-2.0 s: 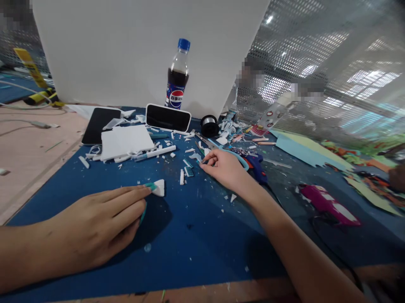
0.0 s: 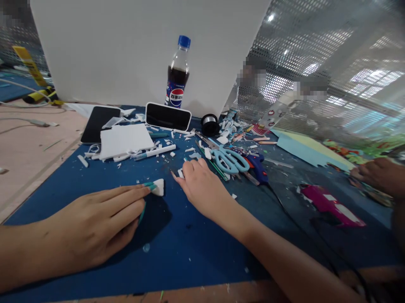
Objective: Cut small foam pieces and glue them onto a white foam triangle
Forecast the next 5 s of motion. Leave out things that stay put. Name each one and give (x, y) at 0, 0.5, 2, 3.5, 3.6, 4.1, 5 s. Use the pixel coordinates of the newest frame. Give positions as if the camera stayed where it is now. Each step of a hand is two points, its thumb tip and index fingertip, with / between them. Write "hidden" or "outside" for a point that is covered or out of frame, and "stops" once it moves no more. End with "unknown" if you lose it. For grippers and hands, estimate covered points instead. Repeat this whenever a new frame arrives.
right hand: (177, 177)/(184, 177) (191, 177)/(188, 182) (185, 183)/(189, 172) (188, 179)/(192, 174) (189, 178)/(193, 174) (187, 182)/(190, 176) (182, 184)/(189, 174)

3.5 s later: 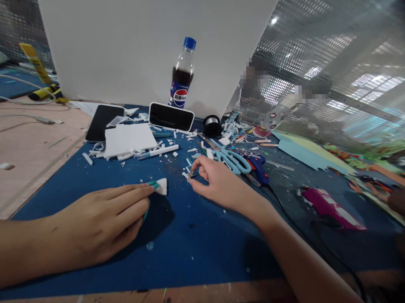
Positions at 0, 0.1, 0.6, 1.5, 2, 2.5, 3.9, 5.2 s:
small white and teal foam strip: (186, 176) (186, 176) (184, 178) (184, 179) (187, 175) (211, 166) hidden hidden
small teal foam strip: hidden hidden hidden hidden hidden (204, 169) (204, 169) (185, 183)
right hand: (191, 179)/(195, 174) (192, 178)/(196, 175) (190, 182)/(193, 176) (185, 184)/(192, 175) (190, 180)/(196, 174) (212, 168)/(216, 165) (209, 169)/(215, 172) (190, 186)/(199, 185)

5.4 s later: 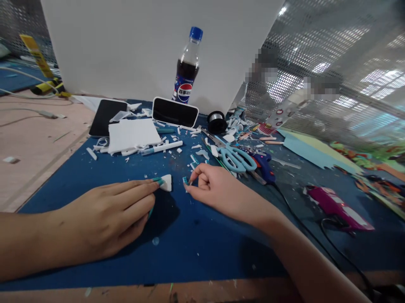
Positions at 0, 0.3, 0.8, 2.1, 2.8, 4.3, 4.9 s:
small white and teal foam strip: hidden hidden hidden hidden (202, 164) (201, 165) (181, 180)
small teal foam strip: (185, 183) (184, 184) (190, 177) (208, 163) hidden hidden hidden
right hand: (188, 186)/(198, 187) (186, 185)/(195, 187) (192, 178)/(198, 179) (207, 166)/(216, 163) (205, 166)/(211, 164) (203, 167)/(209, 165) (186, 184)/(192, 179)

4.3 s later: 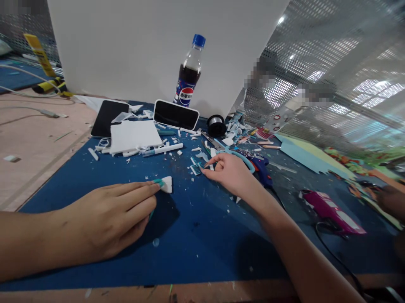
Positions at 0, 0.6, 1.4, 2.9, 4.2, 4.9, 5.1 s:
blue hot glue gun: (261, 166) (261, 166) (261, 166) (261, 166) (261, 166) (264, 175) (263, 172)
small white and teal foam strip: (201, 167) (182, 182) (180, 187) (180, 183) (207, 165) (165, 134) (169, 141)
left hand: (151, 213)/(156, 206) (151, 211)/(156, 205) (150, 211)/(155, 206) (150, 212)/(154, 209) (195, 165)/(206, 140) (171, 142)/(171, 128) (171, 148)/(174, 135)
right hand: (203, 170)/(209, 168) (186, 186)/(193, 181) (187, 188)/(194, 189) (189, 194)/(183, 175) (208, 166)/(197, 162) (259, 160)/(268, 157) (251, 168)/(259, 169)

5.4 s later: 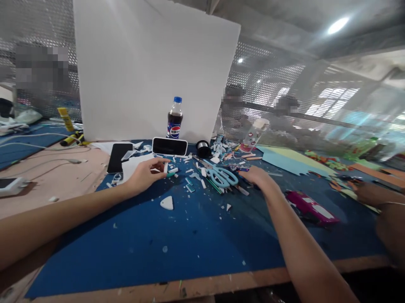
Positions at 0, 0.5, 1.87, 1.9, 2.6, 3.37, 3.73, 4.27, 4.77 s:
blue hot glue gun: (245, 175) (220, 156) (202, 165) (202, 166) (202, 165) (201, 165) (200, 166) (225, 157) (242, 174)
left hand: (167, 172)/(170, 163) (168, 173)/(172, 164) (169, 180)/(173, 172) (169, 180)/(173, 172) (170, 180)/(173, 171) (170, 180)/(172, 171) (169, 178)/(171, 170) (169, 173)/(168, 164) (168, 175)/(170, 166)
right hand: (239, 171)/(242, 172) (210, 162)/(220, 163) (204, 174)/(203, 174) (204, 174)/(203, 174) (205, 174)/(204, 175) (204, 173)/(203, 174) (203, 173)/(200, 168) (214, 165)/(216, 161) (234, 175)/(239, 176)

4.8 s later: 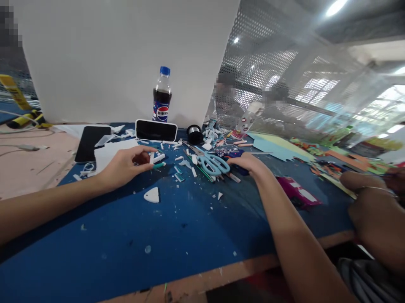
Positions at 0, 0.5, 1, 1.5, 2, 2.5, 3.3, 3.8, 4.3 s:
small white and teal foam strip: (152, 158) (154, 160) (156, 168) (153, 165) (160, 166) (174, 178) (169, 186) stops
left hand: (154, 163)/(157, 153) (154, 164)/(161, 152) (155, 174)/(165, 158) (154, 172)/(164, 155) (156, 173)/(163, 152) (142, 183)/(150, 179) (146, 224)/(156, 207) (148, 221)/(158, 204) (143, 211)/(153, 203)
right hand: (226, 162)/(232, 163) (223, 147)/(235, 151) (170, 158)/(171, 174) (153, 152)/(161, 168) (158, 154)/(167, 171) (170, 165)/(188, 177) (166, 174)/(179, 185) (168, 176)/(178, 185) (177, 188)/(179, 173)

